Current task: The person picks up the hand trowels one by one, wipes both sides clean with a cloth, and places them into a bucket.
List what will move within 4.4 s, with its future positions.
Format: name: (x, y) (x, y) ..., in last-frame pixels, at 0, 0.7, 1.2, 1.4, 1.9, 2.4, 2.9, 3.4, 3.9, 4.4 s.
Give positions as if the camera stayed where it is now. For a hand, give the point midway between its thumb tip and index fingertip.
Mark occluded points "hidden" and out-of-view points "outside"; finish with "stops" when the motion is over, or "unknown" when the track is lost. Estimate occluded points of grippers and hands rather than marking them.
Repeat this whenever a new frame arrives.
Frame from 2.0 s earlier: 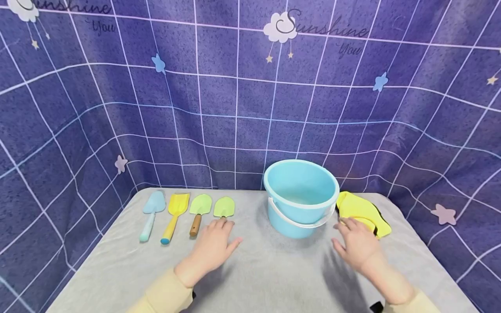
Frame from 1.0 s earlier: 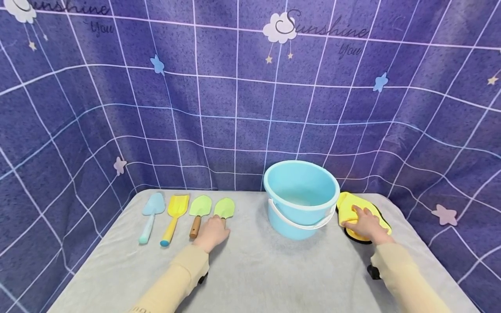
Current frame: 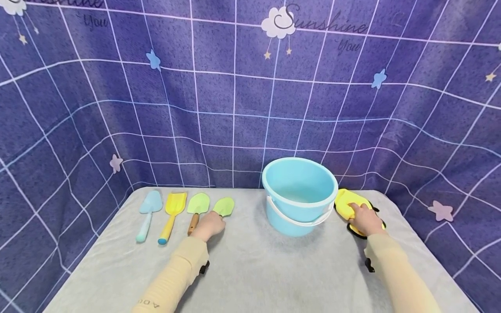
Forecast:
green trowel with light wooden handle: (222, 211) (221, 213) (222, 213) (221, 213) (218, 208) (220, 205) (227, 211) (243, 224) (256, 232) (266, 234)
yellow and gray cloth: (358, 211) (353, 207) (359, 197) (361, 194) (366, 184) (370, 179) (361, 180) (336, 188) (315, 204) (295, 217)
left hand: (216, 225) (213, 226) (213, 223) (211, 221) (205, 218) (203, 217) (206, 224) (217, 235) (227, 244) (243, 242)
right hand: (344, 213) (348, 207) (355, 196) (356, 192) (363, 180) (368, 177) (360, 178) (342, 188) (327, 203) (302, 217)

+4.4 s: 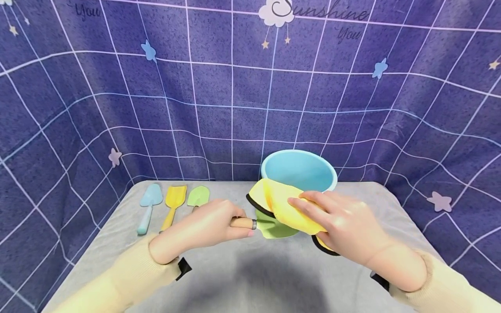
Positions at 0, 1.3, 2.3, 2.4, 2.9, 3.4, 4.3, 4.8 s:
green trowel with light wooden handle: (264, 227) (260, 230) (258, 230) (256, 229) (247, 224) (242, 225) (259, 226) (262, 226)
yellow and gray cloth: (293, 210) (290, 223) (305, 225) (307, 224) (314, 234) (315, 224) (293, 204) (285, 214)
left hand: (241, 235) (246, 237) (233, 238) (232, 238) (223, 234) (217, 235) (234, 234) (240, 231)
right hand: (300, 211) (290, 226) (307, 226) (308, 226) (312, 228) (316, 223) (295, 195) (284, 207)

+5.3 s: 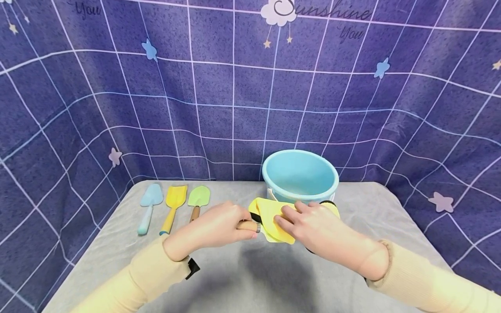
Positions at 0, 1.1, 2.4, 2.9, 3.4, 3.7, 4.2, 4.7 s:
green trowel with light wooden handle: (262, 229) (261, 233) (248, 228) (245, 224) (257, 226) stops
yellow and gray cloth: (287, 220) (296, 224) (311, 227) (310, 218) (302, 205) (292, 207) (285, 216) (285, 219)
left hand: (243, 235) (240, 241) (222, 239) (218, 235) (233, 236) (239, 235) (244, 234) (243, 236)
right hand: (288, 220) (293, 225) (308, 222) (314, 215) (307, 201) (293, 202) (280, 216) (279, 222)

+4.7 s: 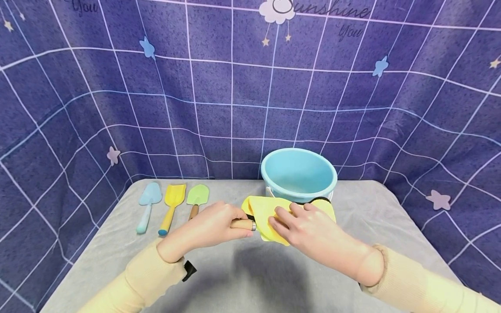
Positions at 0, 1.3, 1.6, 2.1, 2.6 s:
green trowel with light wooden handle: (258, 226) (257, 230) (254, 230) (249, 230) (244, 216)
yellow and gray cloth: (283, 217) (299, 220) (303, 221) (308, 222) (311, 229)
left hand: (242, 234) (235, 238) (231, 239) (224, 239) (220, 228)
right hand: (277, 221) (294, 222) (300, 221) (305, 221) (306, 223)

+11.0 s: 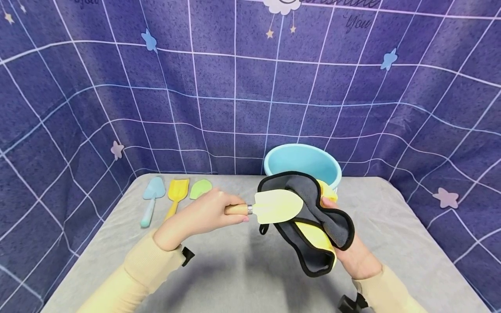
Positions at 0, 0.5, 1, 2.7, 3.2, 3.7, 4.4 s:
green trowel with light wooden handle: (265, 208) (258, 209) (248, 211) (281, 197) (285, 201) (283, 202) (276, 204)
yellow and gray cloth: (307, 222) (315, 217) hidden (295, 226) (295, 229) (298, 229) (307, 227)
left hand: (234, 218) (231, 220) (222, 223) (250, 208) (258, 210) (255, 212) (246, 215)

